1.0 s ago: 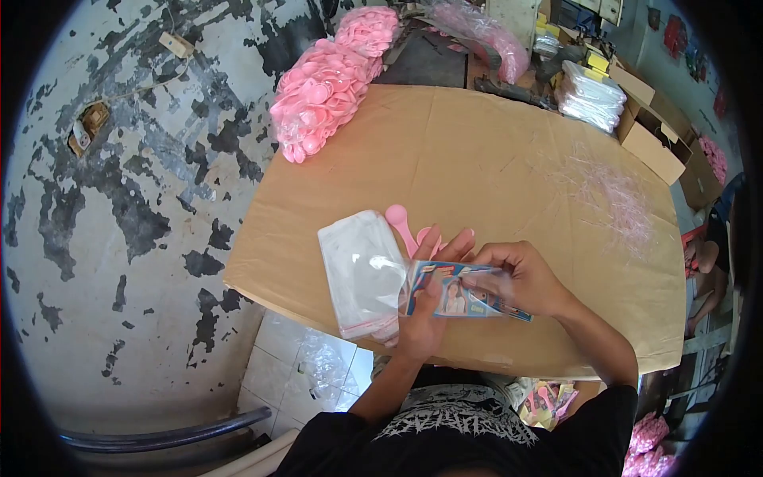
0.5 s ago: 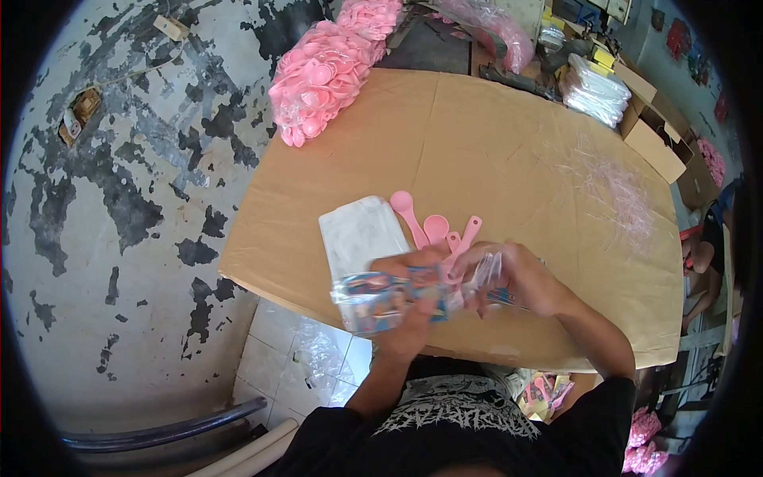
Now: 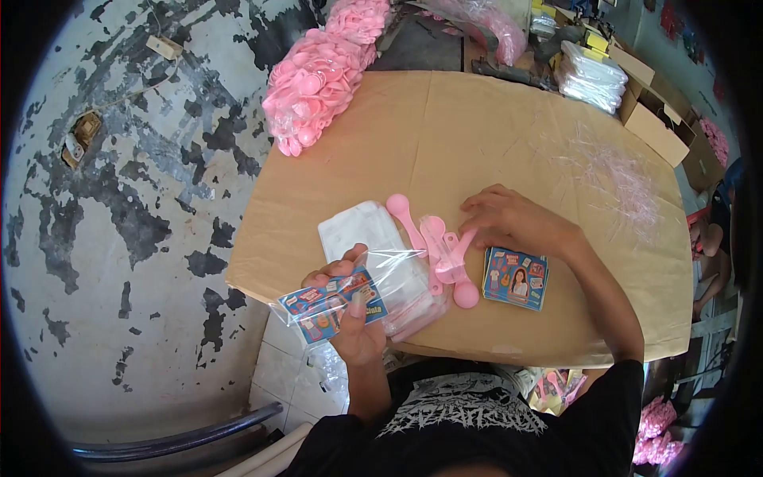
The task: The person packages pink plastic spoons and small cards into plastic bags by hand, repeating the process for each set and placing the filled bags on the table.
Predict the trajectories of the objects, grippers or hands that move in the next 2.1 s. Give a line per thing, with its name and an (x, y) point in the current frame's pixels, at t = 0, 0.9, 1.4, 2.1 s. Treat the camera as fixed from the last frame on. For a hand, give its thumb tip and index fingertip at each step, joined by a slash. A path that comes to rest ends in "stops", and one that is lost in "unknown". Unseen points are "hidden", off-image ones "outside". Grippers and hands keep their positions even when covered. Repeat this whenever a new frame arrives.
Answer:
clear plastic bag: (364, 292) (410, 260) (455, 248) hidden
small blue printed card: (335, 305) (391, 269) (408, 259) hidden
pink plastic spoon: (457, 253) (511, 242) (523, 236) hidden
left hand: (360, 303)/(316, 276) (416, 270)/(396, 227) (430, 259)/(390, 219) (548, 283)/(524, 208)
right hand: (488, 241)/(471, 230) (548, 250)/(531, 225) (551, 252)/(544, 223) (580, 228)/(584, 216)

